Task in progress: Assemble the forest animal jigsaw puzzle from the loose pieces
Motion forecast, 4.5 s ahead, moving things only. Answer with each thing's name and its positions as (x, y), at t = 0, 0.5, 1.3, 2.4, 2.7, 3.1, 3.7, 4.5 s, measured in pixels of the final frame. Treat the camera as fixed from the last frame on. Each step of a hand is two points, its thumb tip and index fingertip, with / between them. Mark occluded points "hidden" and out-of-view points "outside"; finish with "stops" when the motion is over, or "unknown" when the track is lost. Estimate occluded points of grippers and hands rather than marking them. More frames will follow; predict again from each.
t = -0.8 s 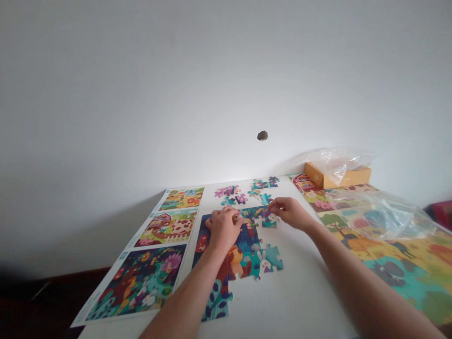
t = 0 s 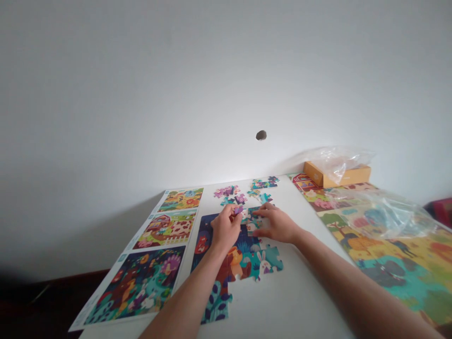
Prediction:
purple and teal puzzle piece with white flower: (239, 211) (241, 215) (244, 213) (256, 222) (257, 224) (259, 226) (270, 270) (280, 290)
teal puzzle piece with white rabbit body: (254, 226) (255, 221) (256, 215) (279, 217) (283, 221) stops
left hand: (240, 214)/(240, 209) (238, 216)/(239, 213) (247, 222)/(248, 210) (252, 216)/(252, 220) (252, 217)/(253, 222) (254, 219)/(256, 224) (255, 222)/(258, 222) (255, 224)/(260, 223)
right hand: (254, 232)/(252, 215) (258, 225)/(256, 212) (260, 214)/(256, 210) (282, 215)/(275, 212) (284, 216)/(278, 214) (262, 225)/(262, 225) (273, 269)/(269, 260) (286, 289)/(272, 259)

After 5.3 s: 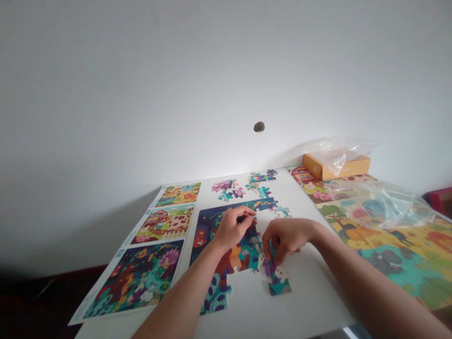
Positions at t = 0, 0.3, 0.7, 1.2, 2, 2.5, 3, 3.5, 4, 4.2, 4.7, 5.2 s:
teal puzzle piece with white rabbit body: (282, 212) (282, 212) (282, 212) (282, 212) (282, 215) (286, 224) (282, 224) (276, 222) (274, 220) (274, 220) (292, 245) (299, 264)
left hand: (253, 217)/(258, 216) (253, 217)/(257, 216) (262, 243)/(266, 214) (270, 277)/(274, 219) (272, 269)/(275, 231) (272, 268)/(276, 240) (272, 268)/(276, 240) (271, 268)/(276, 240) (271, 268)/(276, 240) (272, 269)/(276, 239) (271, 267)/(275, 239) (270, 265)/(276, 239)
right hand: (280, 270)/(270, 260) (280, 271)/(270, 259) (280, 271)/(277, 252) (281, 266)/(279, 247) (280, 206)/(284, 205) (277, 221)/(287, 217) (276, 218)/(278, 215) (268, 214)/(270, 212) (274, 208)/(271, 208) (282, 234)/(276, 226) (301, 252)/(292, 246) (303, 275)/(294, 261)

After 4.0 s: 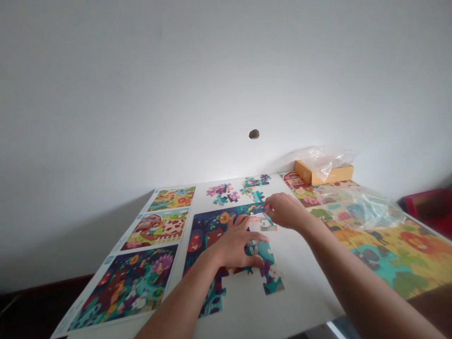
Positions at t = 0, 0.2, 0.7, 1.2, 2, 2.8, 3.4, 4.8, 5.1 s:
teal puzzle piece with white rabbit body: (268, 224) (268, 223) (284, 248) (291, 265) (286, 272) stops
turquoise puzzle piece: (258, 196) (258, 196) (258, 196) (258, 196) (258, 196) (258, 196) (256, 196) (243, 201) (244, 202)
left hand: (265, 270)/(269, 243) (265, 271)/(269, 242) (264, 270)/(269, 242) (264, 268)/(270, 242) (264, 268)/(269, 242) (252, 228)/(256, 227) (231, 210)/(233, 214) (238, 212)/(236, 193) (240, 213)/(240, 196)
right hand: (268, 212)/(265, 212) (275, 237)/(270, 230) (293, 254)/(285, 248) (294, 275)/(286, 262) (294, 278)/(281, 273) (262, 200)/(258, 195) (259, 199)/(258, 198) (250, 197)/(250, 196) (249, 199)/(249, 198)

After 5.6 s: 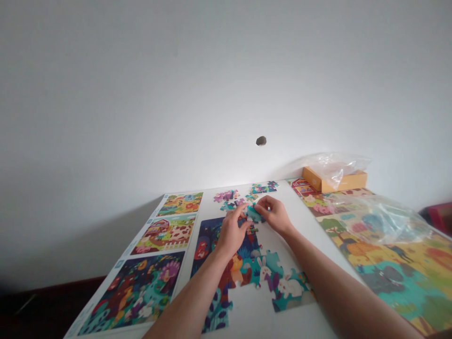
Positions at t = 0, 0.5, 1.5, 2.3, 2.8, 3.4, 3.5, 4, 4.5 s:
turquoise puzzle piece: (254, 213) (273, 237) (281, 256) (288, 260) (287, 259) (289, 262) stops
left hand: (248, 222)/(249, 205) (252, 229)/(260, 218) (266, 257)/(270, 259) (281, 272)/(286, 268) (281, 268)/(284, 257) (281, 265)/(285, 263) (281, 265)/(286, 264) (279, 261)/(288, 269) (267, 257)/(285, 272)
right hand: (256, 207)/(257, 206) (269, 230)/(264, 229) (274, 248)/(276, 246) (262, 220)/(277, 221) stops

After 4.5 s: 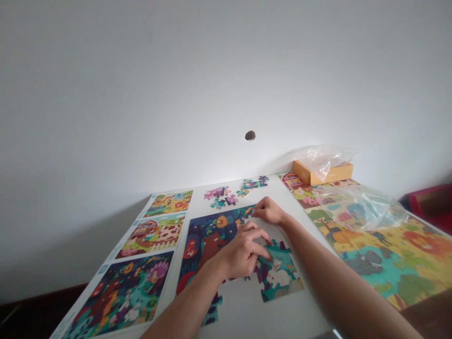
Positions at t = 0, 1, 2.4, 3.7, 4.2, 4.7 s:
pink and purple puzzle piece: (231, 200) (231, 200) (231, 200) (242, 199) (237, 202) (234, 203)
left hand: (257, 251)/(274, 264) (254, 255)/(278, 271) (229, 219)/(226, 208) (236, 220)/(234, 209) stops
right hand: (252, 214)/(265, 215) (252, 214)/(265, 214) (239, 215)/(240, 201) (244, 209)/(245, 204) (243, 209)/(241, 203) (243, 212)/(240, 199)

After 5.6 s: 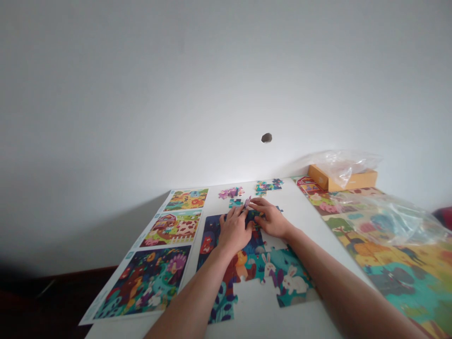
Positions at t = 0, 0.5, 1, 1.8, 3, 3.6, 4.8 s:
dark blue puzzle piece: (269, 186) (269, 186) (269, 186) (269, 186) (263, 193) (261, 194) (265, 195)
left hand: (251, 222)/(250, 209) (245, 220)/(239, 204) (250, 222)/(249, 211) stops
right hand: (257, 218)/(246, 205) (258, 211)/(259, 201) (256, 211)/(258, 199) (264, 205)/(264, 196) (271, 196)/(265, 188) (264, 201)/(259, 199) (278, 193)/(279, 193)

